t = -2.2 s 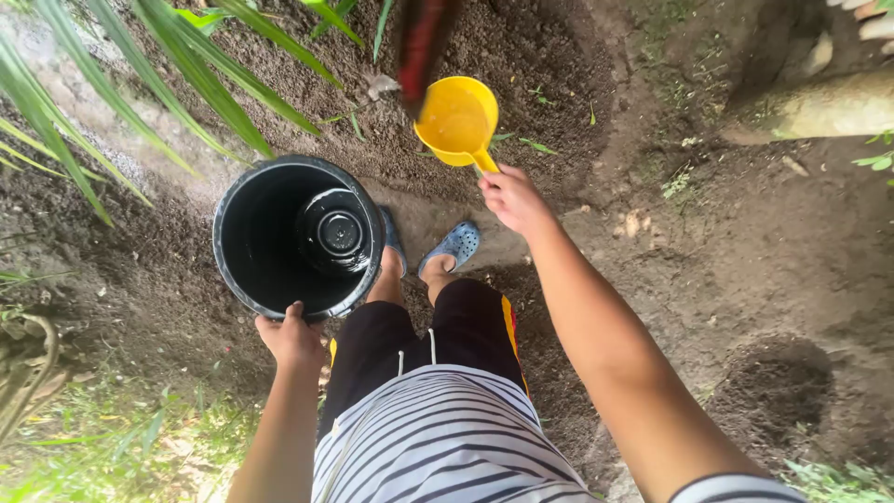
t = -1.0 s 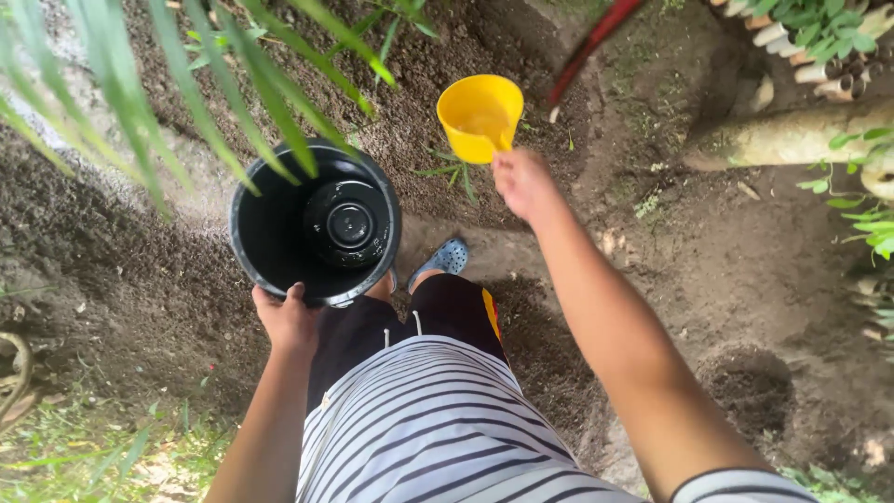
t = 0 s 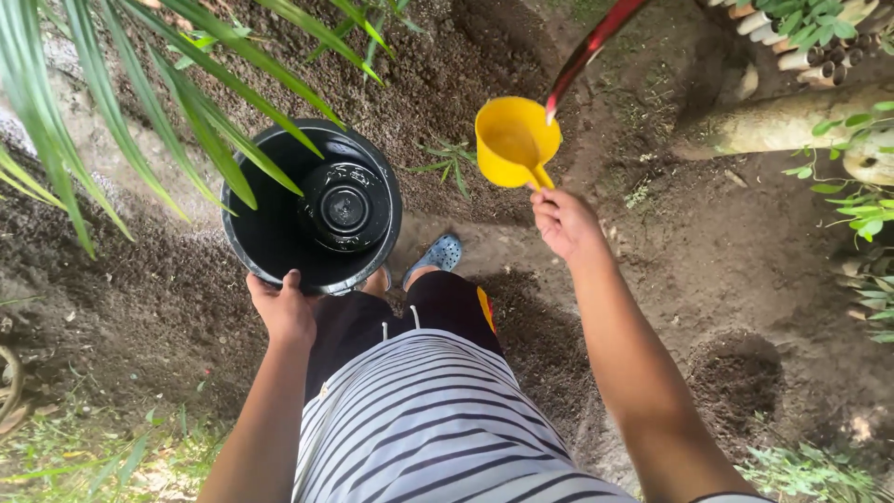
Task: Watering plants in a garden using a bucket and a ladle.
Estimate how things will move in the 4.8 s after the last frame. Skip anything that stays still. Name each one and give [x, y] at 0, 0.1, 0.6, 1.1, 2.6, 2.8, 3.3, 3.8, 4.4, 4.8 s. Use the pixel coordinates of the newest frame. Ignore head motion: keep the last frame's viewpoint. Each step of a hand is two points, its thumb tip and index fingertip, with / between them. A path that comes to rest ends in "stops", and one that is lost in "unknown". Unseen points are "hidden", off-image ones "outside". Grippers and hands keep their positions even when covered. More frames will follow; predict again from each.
black plastic bucket: [313, 207] [314, 210] [332, 214] [303, 195] [326, 197] [333, 199] [346, 202] [382, 193] [273, 211] [288, 230]
yellow plastic ladle: [517, 141] [515, 155] [517, 80] [545, 123] [559, 193] [554, 186] [552, 182] [552, 195] [535, 204] [482, 154]
left hand: [296, 271]/[273, 261] [297, 271]/[274, 261] [310, 276]/[287, 264] [292, 263]/[268, 255] [308, 263]/[291, 254] [313, 265]/[294, 256] [322, 265]/[303, 253] [343, 248]/[310, 225] [259, 273]/[225, 260] [273, 291]/[244, 281]
right hand: [544, 187]/[529, 184] [541, 191]/[529, 191] [533, 107]/[535, 108] [578, 192]/[559, 185] [576, 235]/[575, 232] [561, 226]/[558, 223] [568, 222]/[567, 218] [579, 260]/[571, 251] [553, 264]/[550, 261] [486, 193]/[486, 195]

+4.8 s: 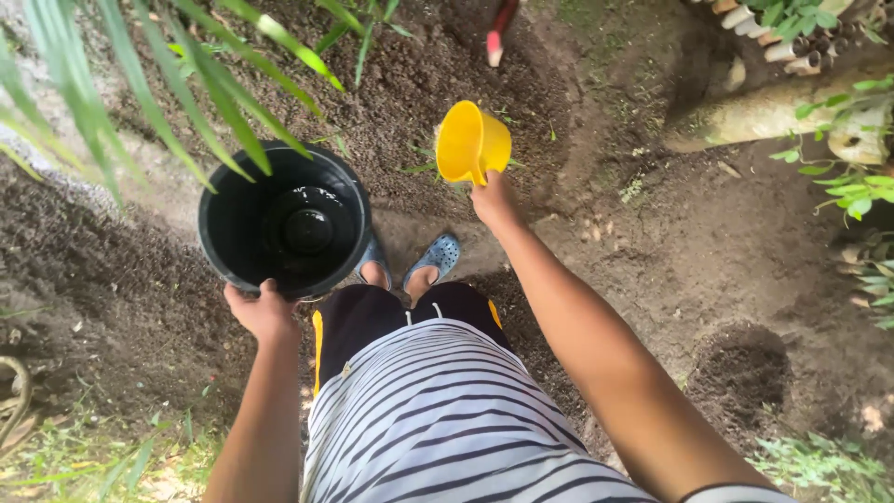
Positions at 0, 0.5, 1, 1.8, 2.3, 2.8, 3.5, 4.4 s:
black plastic bucket: [285, 221] [275, 229] [281, 237] [336, 217] [517, 229] [714, 338] [800, 342] outside
yellow plastic ladle: [472, 142] [451, 126] [452, 138] [439, 91] [605, 206] [736, 344] [795, 338] outside
left hand: [272, 279]/[243, 270] [264, 289]/[240, 281] [264, 299]/[243, 289] [296, 270]/[278, 254] [469, 231]/[466, 211] [657, 299]/[659, 264] [761, 312]/[768, 285] outside
right hand: [478, 181]/[478, 183] [484, 171]/[479, 169] [452, 168]/[455, 161] [468, 162]/[465, 169] [605, 315]/[624, 279] [698, 396]/[723, 381] [785, 377]/[798, 372] outside

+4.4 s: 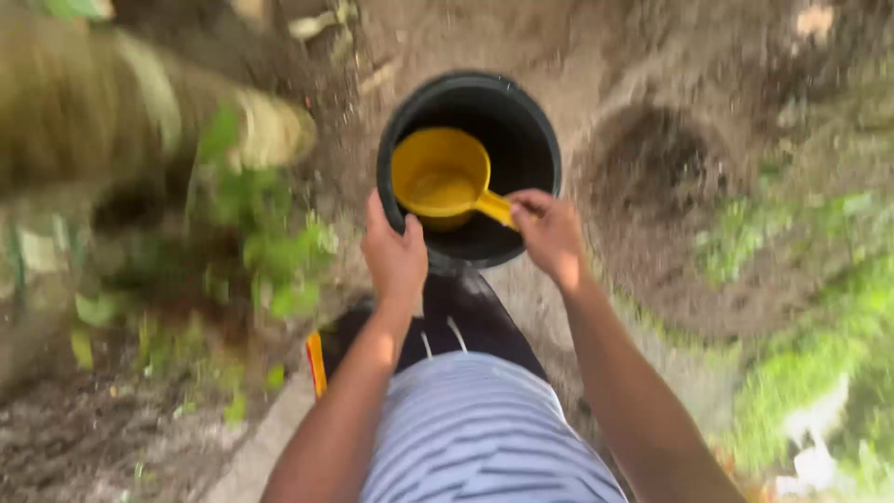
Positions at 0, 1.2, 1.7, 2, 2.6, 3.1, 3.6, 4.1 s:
black plastic bucket: [469, 169] outside outside outside outside outside outside outside
yellow plastic ladle: [444, 179] outside outside outside outside outside outside outside
left hand: [415, 220]/[387, 189] outside outside outside outside outside outside outside
right hand: [514, 205]/[509, 198] outside outside outside outside outside outside outside

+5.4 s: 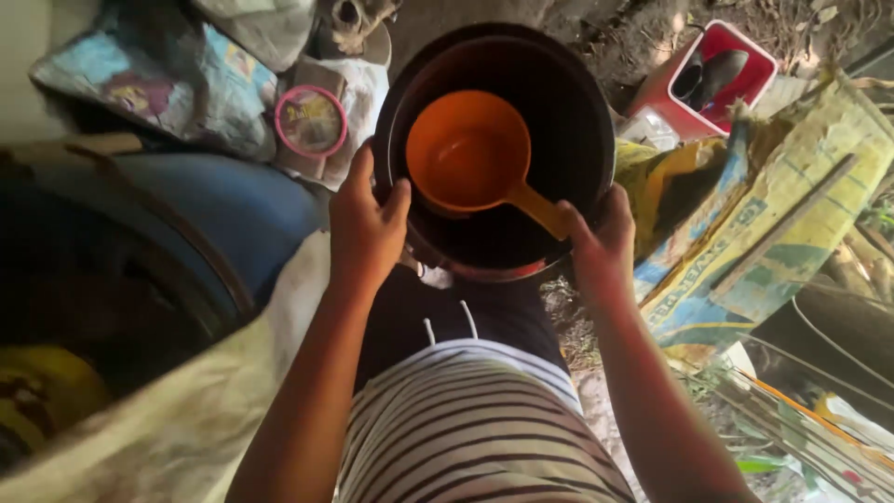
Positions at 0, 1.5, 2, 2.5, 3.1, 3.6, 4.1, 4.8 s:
black plastic bucket: [493, 151] outside outside hidden outside outside outside outside
yellow plastic ladle: [472, 155] outside outside hidden outside outside outside outside
left hand: [404, 182]/[367, 146] outside outside unknown
right hand: [562, 202]/[578, 185] outside unknown

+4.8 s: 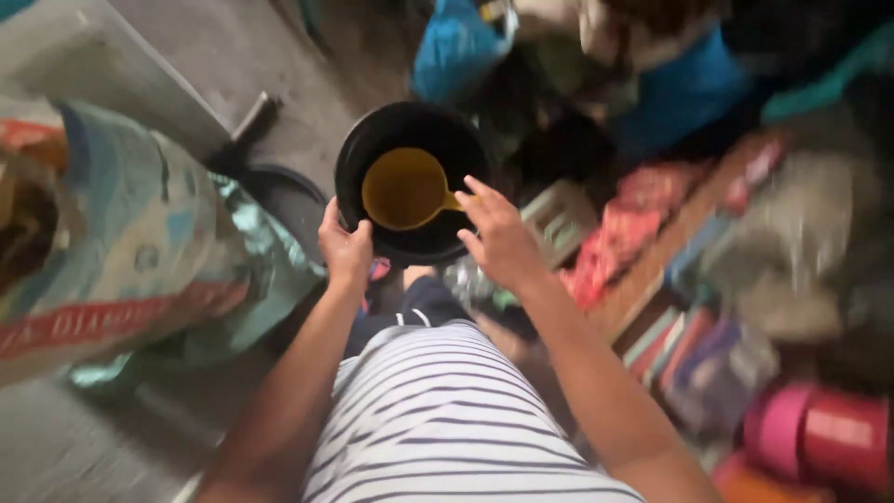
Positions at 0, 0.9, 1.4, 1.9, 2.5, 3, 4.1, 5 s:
black plastic bucket: [416, 182] outside outside outside outside outside outside outside
yellow plastic ladle: [408, 189] outside outside outside outside outside outside outside
left hand: [364, 222]/[348, 192] outside outside outside outside outside outside outside
right hand: [461, 233]/[459, 193] outside outside outside outside outside outside outside

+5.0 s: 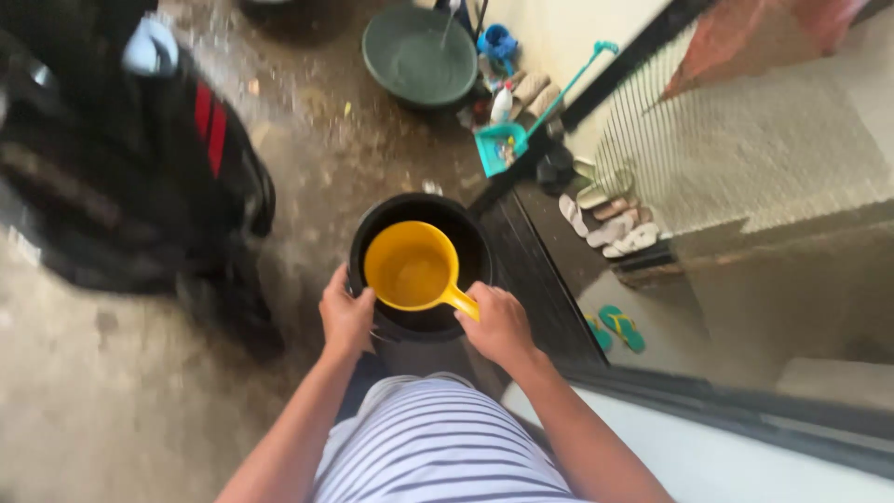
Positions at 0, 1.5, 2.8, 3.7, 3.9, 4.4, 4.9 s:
black plastic bucket: [422, 267] [355, 86] stops
yellow plastic ladle: [413, 267] [421, 53] [378, 48] [363, 43] [393, 37] [413, 65] [394, 51]
left hand: [371, 287]/[358, 260] [332, 90]/[326, 80] [330, 80]/[322, 58] stops
right hand: [457, 309]/[469, 298] [421, 80]/[427, 73] [392, 64]/[396, 68] [384, 62]/[382, 52] [399, 58]/[403, 50] [418, 85]/[424, 75] [403, 65]/[403, 71]

